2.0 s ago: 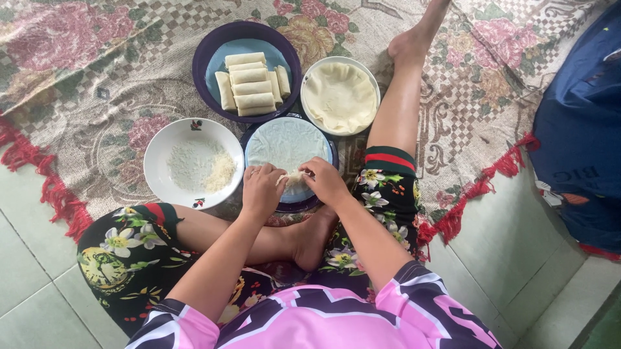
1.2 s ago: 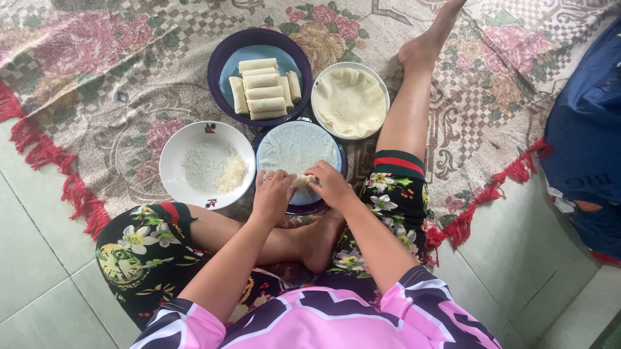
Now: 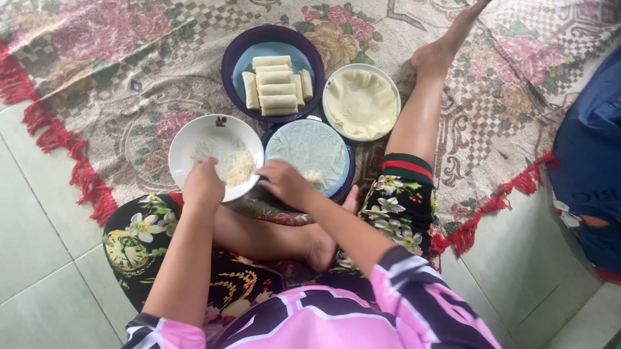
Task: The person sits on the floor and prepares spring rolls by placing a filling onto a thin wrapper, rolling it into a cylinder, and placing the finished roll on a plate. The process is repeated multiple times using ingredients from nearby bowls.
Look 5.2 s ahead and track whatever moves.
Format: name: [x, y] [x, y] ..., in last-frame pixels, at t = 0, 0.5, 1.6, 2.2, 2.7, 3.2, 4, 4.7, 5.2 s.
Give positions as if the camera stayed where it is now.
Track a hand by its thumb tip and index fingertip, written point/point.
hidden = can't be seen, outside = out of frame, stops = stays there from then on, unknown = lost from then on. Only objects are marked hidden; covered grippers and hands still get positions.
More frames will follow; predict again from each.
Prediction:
left hand: [223, 186]/[216, 164] [220, 179]/[219, 174] [227, 172]/[228, 166] [220, 166]/[222, 165] [220, 171]/[220, 169] [291, 162]/[292, 160] [294, 174]/[299, 161] [304, 182]/[305, 170] [301, 182]/[302, 167]
right hand: [258, 182]/[254, 174] [228, 179]/[225, 175] [230, 165]/[228, 163] [228, 162]/[226, 161] [229, 168]/[227, 165] [294, 163]/[294, 157] [305, 179]/[306, 183] [318, 179]/[311, 164] [314, 181]/[310, 167]

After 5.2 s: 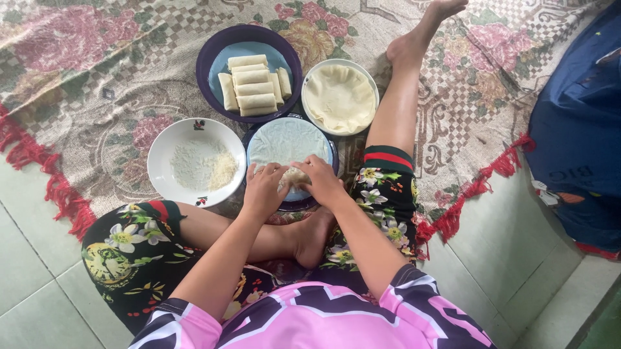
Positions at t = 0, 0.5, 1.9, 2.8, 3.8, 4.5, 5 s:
left hand: [287, 184]/[287, 169] [289, 190]/[287, 173] [296, 183]/[284, 175] [279, 172]/[280, 172] [305, 128]/[295, 131] [291, 140]/[286, 131] [265, 125]/[258, 118]
right hand: [300, 182]/[295, 168] [302, 180]/[299, 170] [313, 168]/[301, 170] [319, 156]/[323, 151] [296, 149]/[301, 143] [311, 156]/[307, 147] [306, 139]/[303, 135]

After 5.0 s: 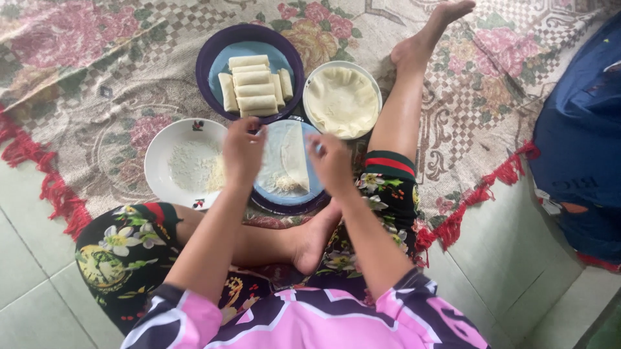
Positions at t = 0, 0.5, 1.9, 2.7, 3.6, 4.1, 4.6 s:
left hand: [267, 129]/[259, 122] [261, 177]/[249, 162] [279, 176]/[274, 158] [280, 191]/[266, 170] [270, 188]/[255, 162] [275, 187]/[272, 164] [277, 184]/[282, 166]
right hand: [308, 144]/[305, 140] [254, 142]/[249, 135] [266, 147]/[265, 135] [264, 144]/[265, 129] [265, 143]/[264, 130] [274, 143]/[273, 129] [284, 144]/[280, 131]

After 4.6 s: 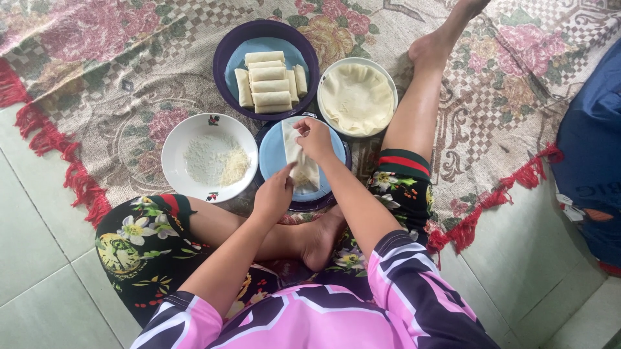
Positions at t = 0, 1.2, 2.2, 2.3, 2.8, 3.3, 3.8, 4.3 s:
left hand: [289, 180]/[296, 162] [287, 172]/[288, 159] [293, 174]/[294, 155] [289, 174]/[295, 155] [294, 180]/[306, 179] [302, 182]/[304, 178] [300, 183]/[304, 178] [300, 194]/[307, 170]
right hand: [297, 140]/[295, 127] [315, 146]/[307, 136] [321, 172]/[312, 160] [323, 177]/[315, 168] [327, 183]/[320, 185] [320, 185]/[320, 184] [321, 184]/[321, 185] [315, 165]/[315, 162]

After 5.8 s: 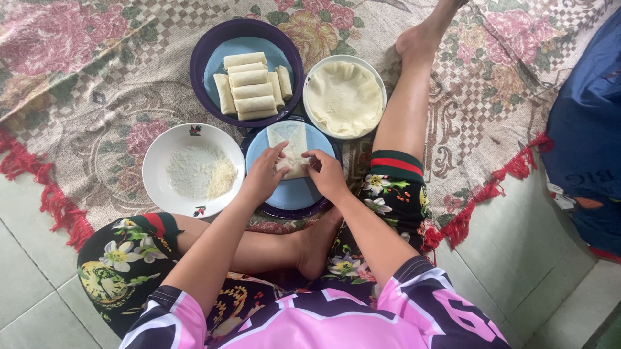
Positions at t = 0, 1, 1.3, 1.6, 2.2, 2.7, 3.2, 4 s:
left hand: [288, 170]/[287, 143] [283, 180]/[282, 173] [280, 177]/[279, 169] [282, 167]/[280, 166] [278, 162]/[276, 159] [282, 178]/[280, 165] [283, 177]/[278, 168] [284, 170]/[278, 165]
right hand: [304, 166]/[303, 156] [303, 178]/[302, 173] [302, 174]/[298, 167] stops

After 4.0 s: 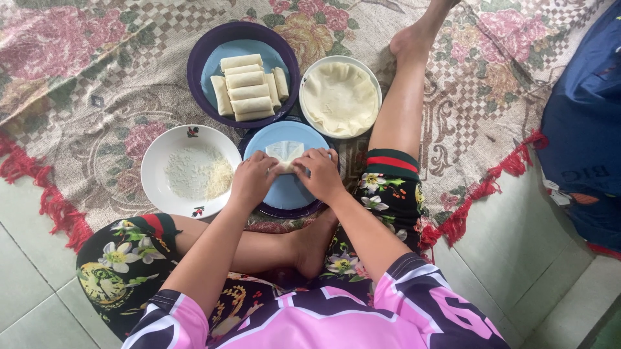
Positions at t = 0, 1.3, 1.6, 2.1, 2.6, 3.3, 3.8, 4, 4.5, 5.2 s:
thin spring roll wrapper: [285, 162] [286, 165] [286, 168] [284, 163] [273, 162] [289, 178] [256, 97] [243, 61] stops
left hand: [281, 170]/[276, 165] [281, 176]/[278, 161] [281, 173]/[276, 166] [272, 160]/[266, 167] [280, 165]/[283, 164] [290, 186]/[287, 178] [248, 99]/[241, 101] [233, 62]/[226, 62] [229, 64]/[226, 62] [222, 60]/[217, 61]
right hand: [295, 168]/[295, 165] [294, 175]/[295, 162] [295, 174]/[295, 167] [292, 168]/[293, 164] [282, 173]/[285, 166] [292, 172]/[293, 160] [263, 93]/[266, 89] [249, 59]/[255, 55] [251, 62]/[254, 58] [257, 61]/[262, 58]

